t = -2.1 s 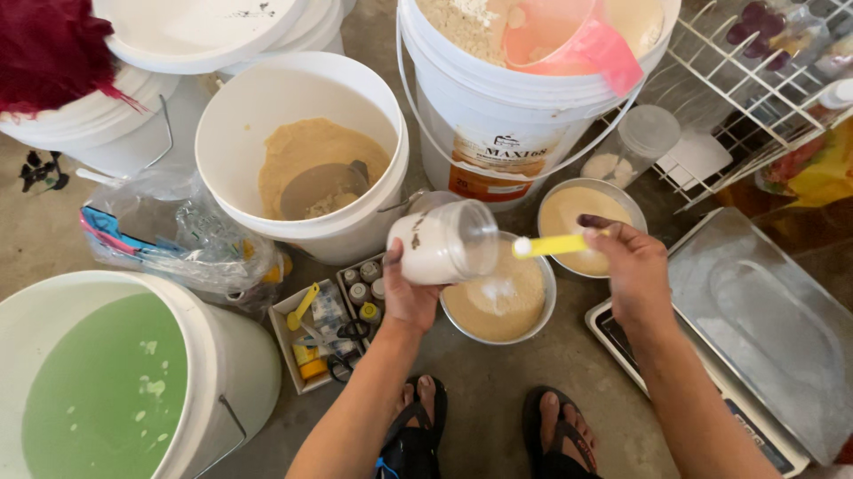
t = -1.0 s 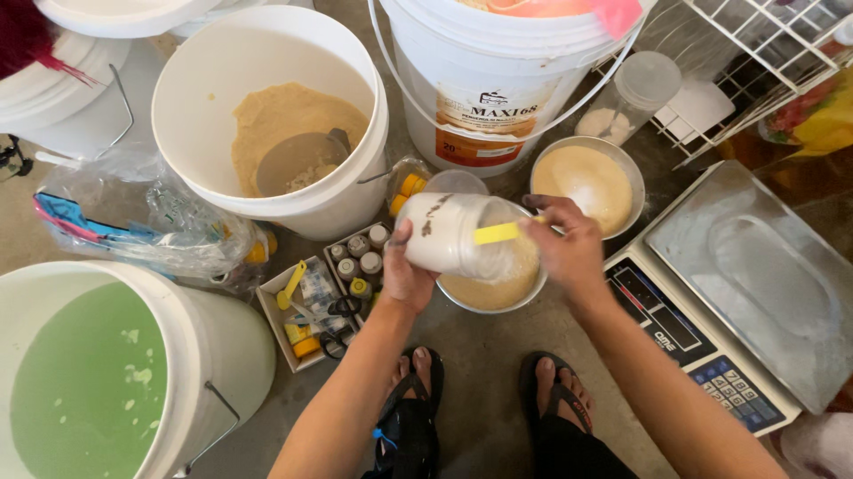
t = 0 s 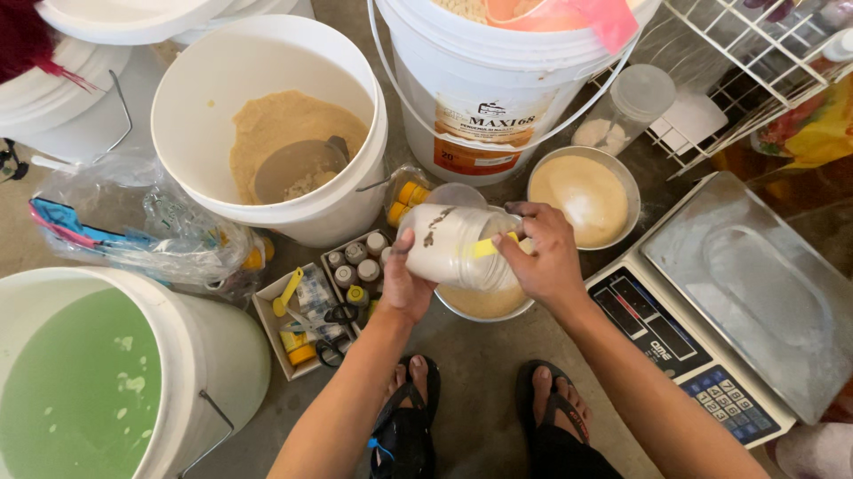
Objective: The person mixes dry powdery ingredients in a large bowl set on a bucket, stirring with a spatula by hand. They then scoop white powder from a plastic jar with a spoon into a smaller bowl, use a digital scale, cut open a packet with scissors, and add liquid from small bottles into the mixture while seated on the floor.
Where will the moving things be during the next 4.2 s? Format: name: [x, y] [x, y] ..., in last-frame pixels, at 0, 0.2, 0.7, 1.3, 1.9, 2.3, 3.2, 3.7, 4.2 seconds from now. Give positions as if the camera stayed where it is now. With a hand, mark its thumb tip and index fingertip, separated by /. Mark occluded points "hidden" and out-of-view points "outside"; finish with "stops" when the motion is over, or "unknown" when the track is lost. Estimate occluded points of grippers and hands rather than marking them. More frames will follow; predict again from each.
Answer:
short clear jar of white powder: [457, 246] [427, 244] [534, 214] [559, 196] [540, 198] [550, 198] [505, 198] [570, 187] [556, 179]
yellow plastic measuring spoon: [488, 247] [505, 248] [568, 223] [584, 207] [585, 206] [579, 209] [615, 199] [560, 198] [533, 195]
small translucent jar lid: [456, 196] [456, 196] [456, 196] hidden hidden hidden hidden hidden [587, 180]
left hand: [402, 235]/[429, 220] [382, 236]/[406, 223] [483, 198]/[515, 194] [505, 183]/[533, 184] [489, 185]/[519, 184] [494, 188]/[523, 186] [456, 189]/[484, 186] [498, 167]/[556, 171] [512, 169]/[517, 165]
right hand: [504, 240]/[517, 242] [531, 236]/[540, 248] [589, 217]/[596, 222] [608, 199]/[613, 202] [619, 200]/[620, 204] [595, 206]/[605, 209] [641, 203]/[645, 211] [622, 166]/[583, 151] [607, 185]/[606, 179]

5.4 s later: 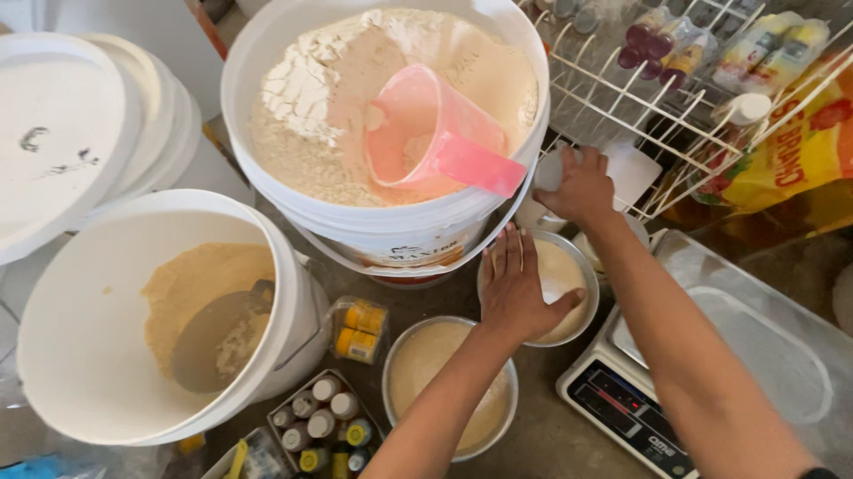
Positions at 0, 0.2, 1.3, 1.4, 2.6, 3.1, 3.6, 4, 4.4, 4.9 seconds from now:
tall clear jar of beige granules: [545, 200] [572, 187] [413, 310] [413, 310] [450, 345] [434, 358] [337, 405] [396, 390] [375, 396] [342, 399]
wide whitish plastic jar lid: [557, 172] [616, 169] [477, 338] [478, 338] [269, 457] stops
metal spoon: hidden hidden [416, 326] [416, 326] [438, 359] [471, 345] [503, 332] [461, 359] [473, 352] [506, 340]
left hand: [579, 296]/[519, 230] [575, 300]/[511, 239] [296, 317]/[348, 302] [297, 317]/[345, 298] [346, 343]/[362, 289] [326, 376]/[336, 320] [246, 467]/[262, 403] [288, 449]/[290, 379] [272, 455]/[278, 386] [253, 466]/[255, 394]
right hand: [537, 194]/[569, 145] [585, 195]/[640, 133] [484, 378]/[492, 284] [468, 391]/[477, 277] [488, 371]/[492, 356] [504, 335]/[495, 335] [538, 324]/[531, 322] [505, 329]/[502, 336] [520, 351]/[511, 347] [544, 331]/[537, 329]

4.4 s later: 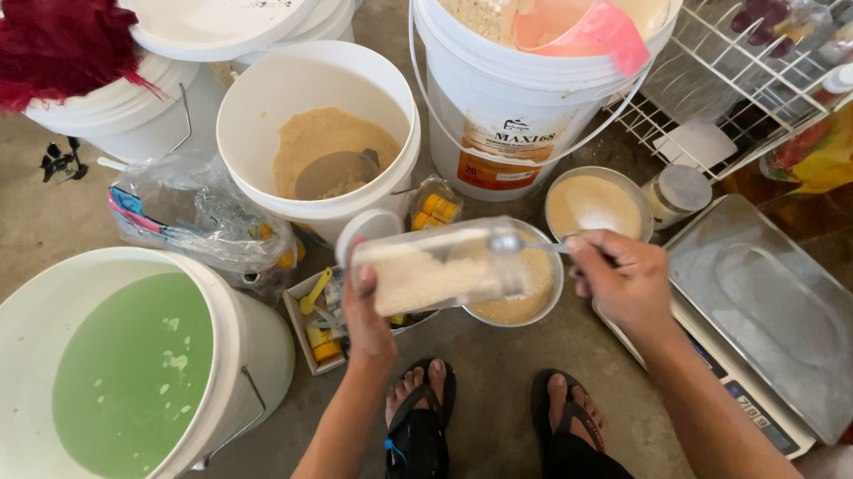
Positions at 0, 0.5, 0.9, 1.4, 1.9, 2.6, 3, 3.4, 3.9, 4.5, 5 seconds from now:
tall clear jar of beige granules: [437, 269] [410, 264] [457, 256] [460, 267] [464, 279] [409, 274] [493, 250] [509, 212] [534, 213] [523, 211] [538, 213]
metal spoon: [534, 245] [563, 246] [533, 248] [503, 265] [495, 273] [523, 261] [557, 240] [653, 222] [621, 216] [634, 211] [617, 215]
left hand: [363, 269]/[362, 238] [347, 273]/[344, 239] [382, 257]/[383, 226] [380, 267]/[389, 237] [388, 274]/[393, 243] [345, 278]/[353, 251] [420, 235]/[427, 211] [456, 200]/[458, 193] [477, 196]/[473, 188] [473, 197]/[460, 188] [482, 194]/[473, 182]
right hand: [577, 248]/[569, 248] [600, 242]/[593, 243] [579, 230]/[571, 238] [543, 248]/[537, 255] [532, 260]/[533, 273] [557, 247]/[551, 255] [597, 238]/[590, 241] [686, 215]/[679, 222] [657, 204]/[650, 210] [671, 201]/[663, 207] [659, 203]/[652, 208]

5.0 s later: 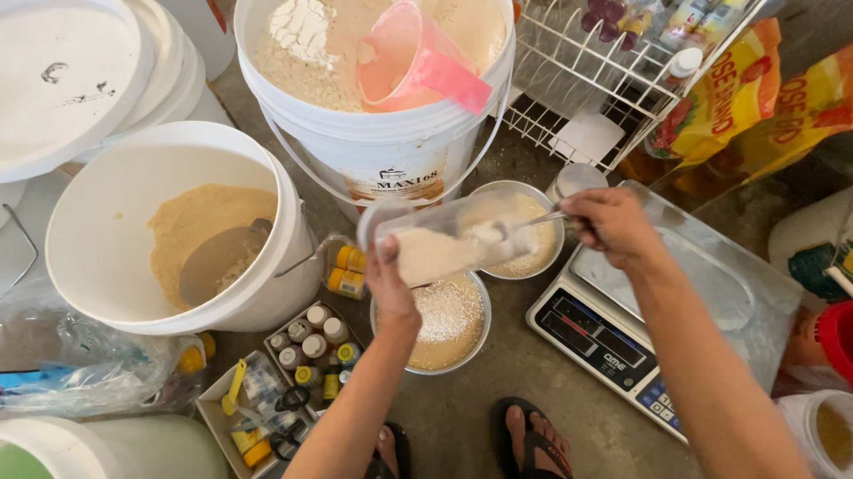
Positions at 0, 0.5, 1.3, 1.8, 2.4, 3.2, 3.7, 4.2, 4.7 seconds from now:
tall clear jar of beige granules: [453, 241] [470, 239] [433, 245] [434, 244] [494, 232] [460, 237] [445, 229] [516, 237] [545, 152]
wide whitish plastic jar lid: [385, 225] [385, 225] [385, 225] [385, 225] [442, 223] [511, 204] [500, 197] [585, 224] [571, 138]
metal spoon: [530, 222] [512, 232] [546, 214] [542, 225] [500, 245] [456, 252] [449, 245] hidden hidden
left hand: [388, 239]/[383, 221] [398, 240]/[390, 224] [378, 246]/[369, 232] [374, 245]/[368, 231] [408, 237]/[450, 233] [381, 244]/[410, 245] [379, 240]/[397, 240] [487, 267]/[436, 214] [531, 258]/[490, 202]
right hand: [565, 203]/[560, 208] [547, 212]/[543, 218] [577, 208]/[574, 213] [579, 212]/[579, 218] [531, 195]/[492, 202] [514, 224]/[512, 162] [560, 192]/[542, 205] [585, 192]/[557, 222] [537, 172]/[567, 123]

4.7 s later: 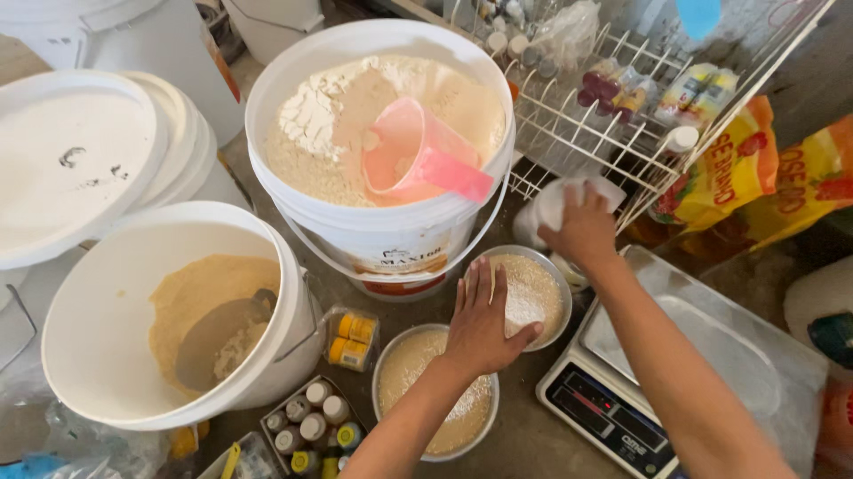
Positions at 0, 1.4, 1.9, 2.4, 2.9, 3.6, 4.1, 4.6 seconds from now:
tall clear jar of beige granules: [548, 217] [602, 272] [602, 272] [602, 272] hidden hidden hidden hidden
left hand: [539, 325]/[495, 265] [523, 286]/[452, 219] [730, 325]/[688, 238] outside unknown
right hand: [541, 232]/[568, 185] [600, 266]/[636, 205] [846, 334]/outside outside unknown

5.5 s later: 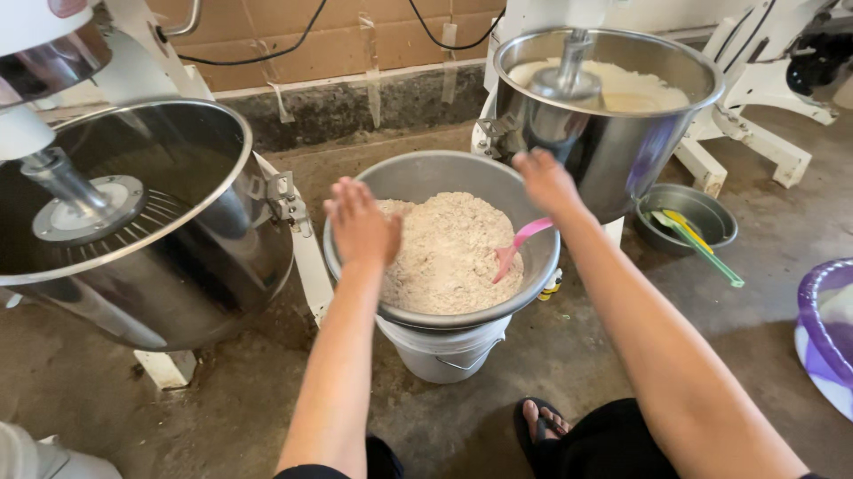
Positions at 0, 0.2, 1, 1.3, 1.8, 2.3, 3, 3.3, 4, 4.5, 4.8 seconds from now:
left hand: [401, 209]/[361, 181] [390, 212]/[342, 189] [390, 220]/[344, 195] [391, 220]/[346, 197] unknown
right hand: [514, 157]/[531, 151] [515, 166]/[538, 154] [486, 210]/[506, 176] [486, 211]/[506, 175] [486, 210]/[505, 175] [486, 211]/[504, 178] [463, 212]/[494, 173] [446, 201]/[465, 165] [461, 179]/[467, 164] [451, 189]/[465, 163] [449, 189]/[465, 168]

